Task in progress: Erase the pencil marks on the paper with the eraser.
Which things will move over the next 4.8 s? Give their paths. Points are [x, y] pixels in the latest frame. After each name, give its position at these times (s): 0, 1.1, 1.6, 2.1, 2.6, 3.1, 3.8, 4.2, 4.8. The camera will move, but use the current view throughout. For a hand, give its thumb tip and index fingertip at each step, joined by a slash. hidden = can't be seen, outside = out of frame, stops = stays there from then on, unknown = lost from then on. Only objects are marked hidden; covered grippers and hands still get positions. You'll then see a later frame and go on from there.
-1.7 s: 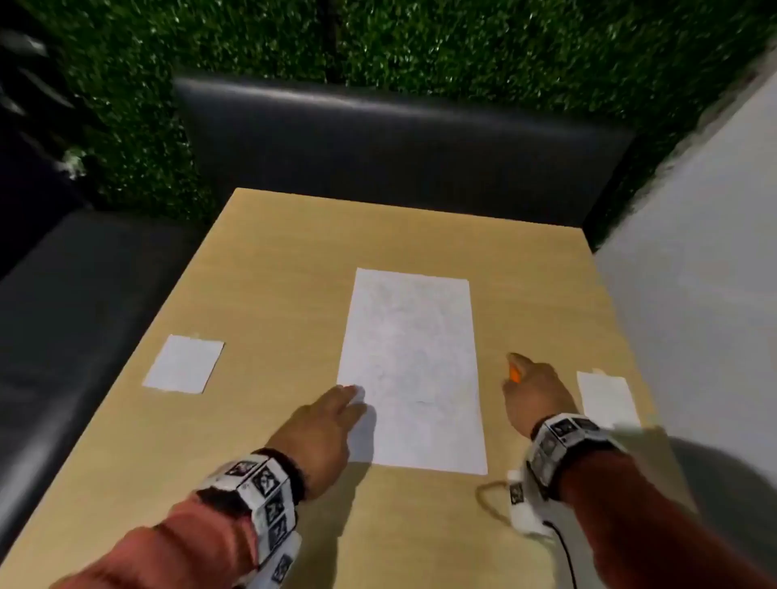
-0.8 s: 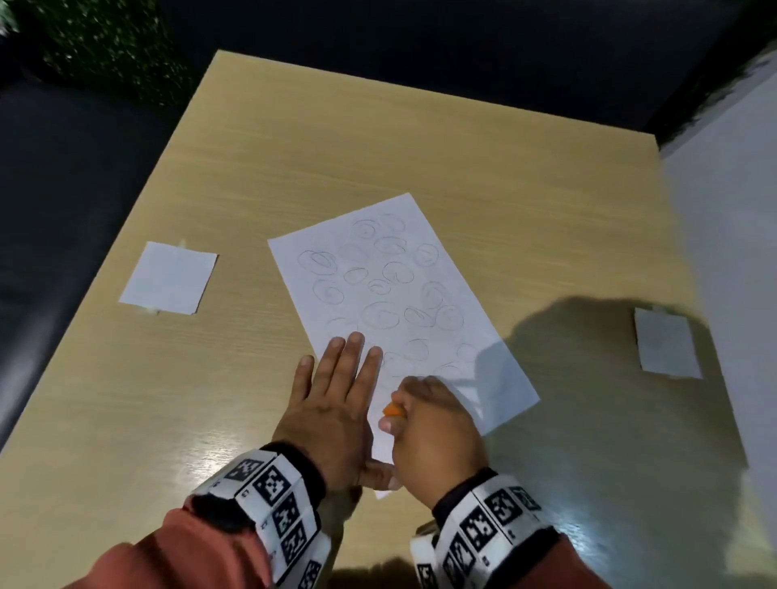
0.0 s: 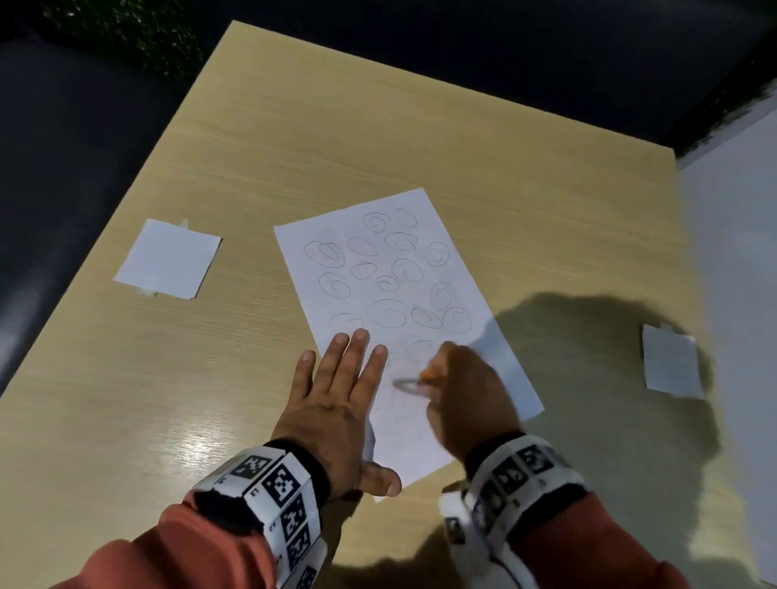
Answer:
white paper sheet with pencil doodles: [404, 330] [404, 330] [492, 297] [390, 360] [380, 354] stops
small orange eraser: [427, 378] [425, 373] [518, 341] [440, 410] [461, 411] [479, 420] [458, 430] [469, 404] [515, 376]
left hand: [401, 483]/[378, 345] [401, 484]/[376, 344] [402, 483]/[378, 346] [406, 469]/[387, 375] [409, 505]/[386, 358] stops
right hand: [435, 381]/[431, 379] [433, 369]/[429, 375] [515, 335]/[520, 344] [453, 417]/[440, 414] [468, 409]/[465, 420] [473, 421]/[480, 430] [457, 435]/[461, 442] [474, 398]/[472, 408] [516, 366]/[523, 376]

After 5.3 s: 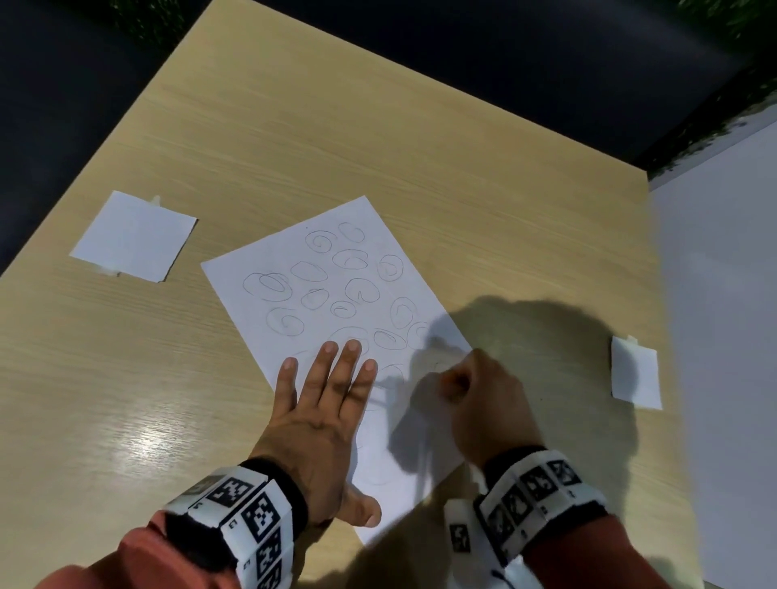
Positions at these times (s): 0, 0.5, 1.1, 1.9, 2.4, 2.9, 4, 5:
small orange eraser: [450, 380] [402, 388] [453, 353] [375, 409] [392, 395] [465, 393] [400, 398] [406, 389]
right hand: [445, 375]/[450, 385] [411, 381]/[413, 394] [454, 345]/[460, 351] [385, 407]/[385, 406] [394, 386]/[400, 389] [467, 388]/[471, 395] [406, 391]/[411, 403] [409, 379]/[413, 383]

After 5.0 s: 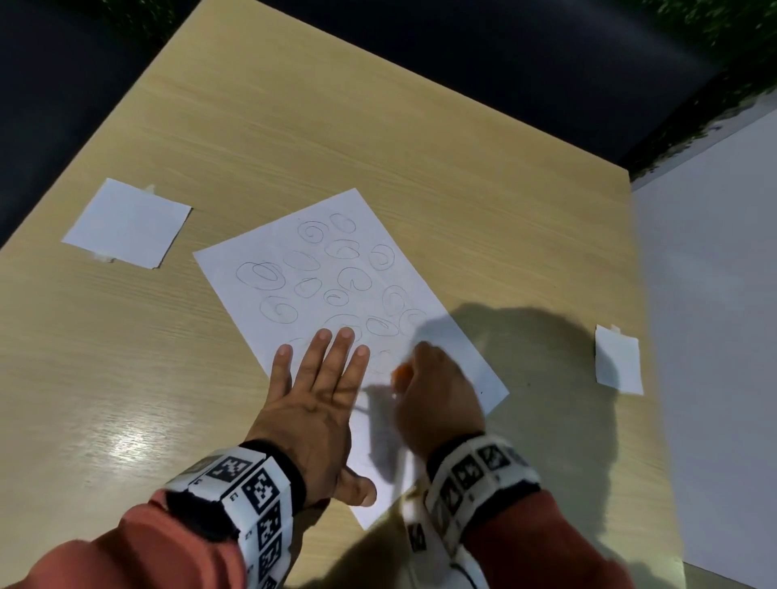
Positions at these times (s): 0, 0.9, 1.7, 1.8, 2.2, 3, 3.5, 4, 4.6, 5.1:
white paper sheet with pencil doodles: [353, 340] [353, 340] [353, 340] [353, 340] [353, 340] [298, 381] [305, 388] stops
small orange eraser: [399, 375] [418, 366] [447, 401] [372, 444] [355, 462] [431, 452] [322, 439] [318, 454] [423, 426] [448, 427]
left hand: [379, 492]/[357, 347] [380, 493]/[358, 348] [386, 488]/[361, 344] [378, 471]/[363, 340] [366, 440]/[356, 341] [327, 462]/[306, 410] [318, 477]/[312, 379] [315, 507]/[320, 360] [353, 513]/[321, 354] [351, 510]/[311, 371]
right hand: [403, 365]/[406, 369] [421, 354]/[422, 360] [455, 393]/[452, 407] [380, 440]/[382, 454] [367, 474]/[365, 475] [425, 466]/[430, 467] [317, 444]/[323, 429] [306, 464]/[314, 451] [431, 422]/[432, 428] [454, 425]/[456, 431]

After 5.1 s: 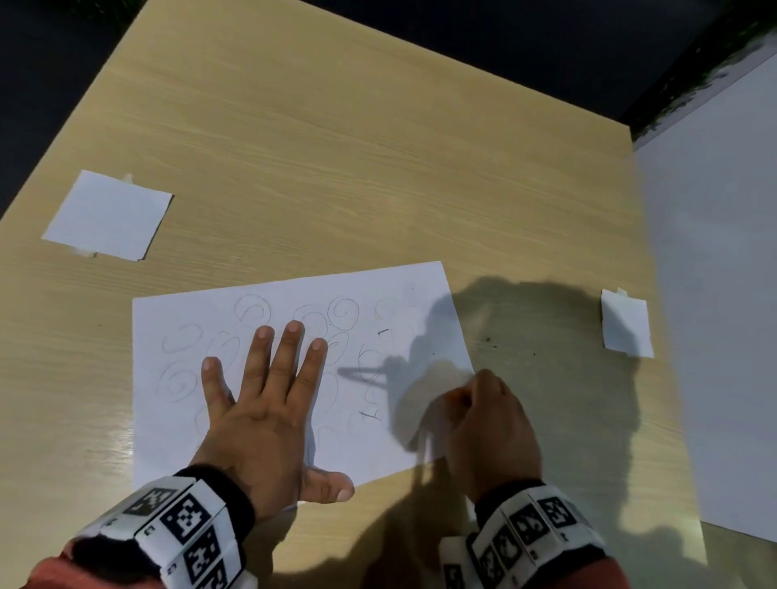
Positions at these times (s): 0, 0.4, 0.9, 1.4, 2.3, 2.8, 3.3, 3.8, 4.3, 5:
small orange eraser: [453, 400] [463, 426] [448, 405] [381, 405] [363, 379] [319, 385] [371, 342] [403, 330] [388, 339] [385, 322]
left hand: [358, 487]/[310, 353] [359, 490]/[308, 359] [358, 487]/[308, 355] [356, 489]/[306, 359] [353, 496]/[309, 368] [349, 497]/[302, 365] [358, 492]/[300, 365] [352, 500]/[300, 366] stops
right hand: [458, 397]/[461, 403] [466, 430]/[471, 435] [442, 401]/[449, 410] [395, 406]/[396, 412] [368, 375]/[368, 379] [327, 383]/[320, 383] [370, 335]/[375, 338] [407, 318]/[413, 326] [390, 328]/[395, 335] [400, 321]/[390, 321]

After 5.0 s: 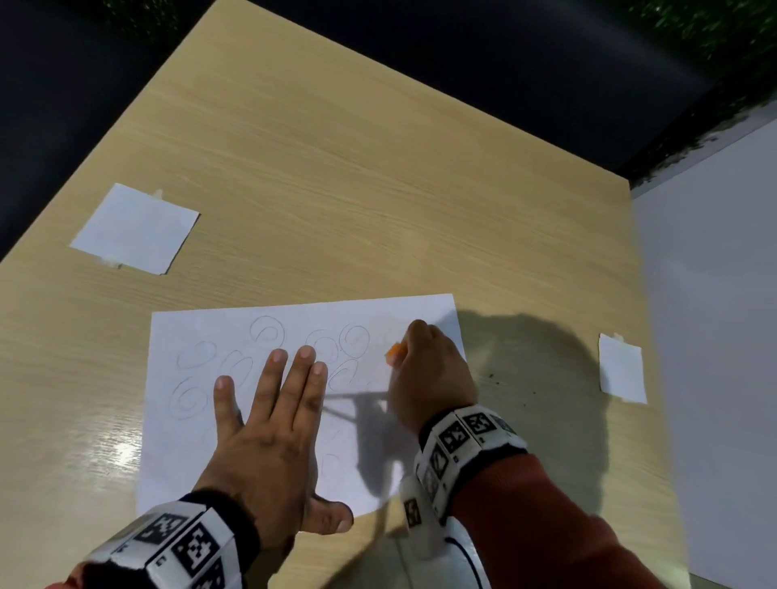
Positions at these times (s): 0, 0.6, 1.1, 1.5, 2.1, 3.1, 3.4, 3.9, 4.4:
small orange eraser: [395, 353] [332, 463] [400, 403] [399, 410] [442, 399] [345, 470] [375, 456] [346, 450] [338, 401]
left hand: [352, 536]/[303, 391] [351, 527]/[307, 386] [367, 512]/[314, 361] [355, 524]/[302, 392] [357, 527]/[305, 391] [354, 523]/[303, 395] [356, 528]/[305, 392] [361, 536]/[311, 385] [347, 455]/[303, 379]
right hand: [409, 354]/[399, 353] [337, 485]/[337, 473] [404, 392]/[407, 400] [403, 401]/[408, 405] [448, 390]/[449, 400] [355, 491]/[351, 489] [379, 454]/[382, 464] [359, 463]/[357, 464] [342, 400]/[341, 391]

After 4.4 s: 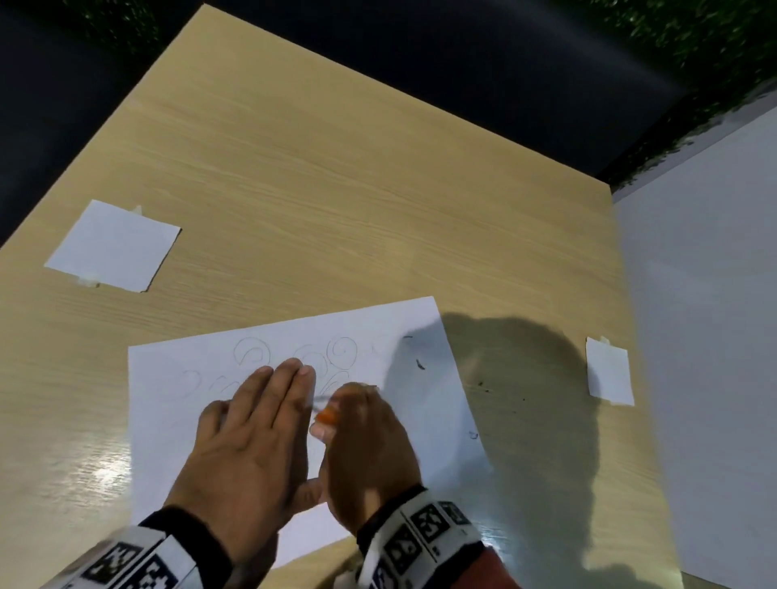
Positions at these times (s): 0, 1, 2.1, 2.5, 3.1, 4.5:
small orange eraser: [325, 417] [369, 340] [336, 338] [331, 347] [308, 347] [365, 378]
left hand: [336, 472]/[290, 394] [328, 502]/[285, 385] [325, 502]/[275, 388] [324, 504]/[276, 390] [327, 492]/[265, 382] [326, 501]/[265, 385]
right hand: [330, 415]/[329, 406] [371, 331]/[375, 336] [344, 333]/[342, 334] [334, 339]/[337, 340] [320, 346]/[316, 340] [366, 377]/[373, 388]

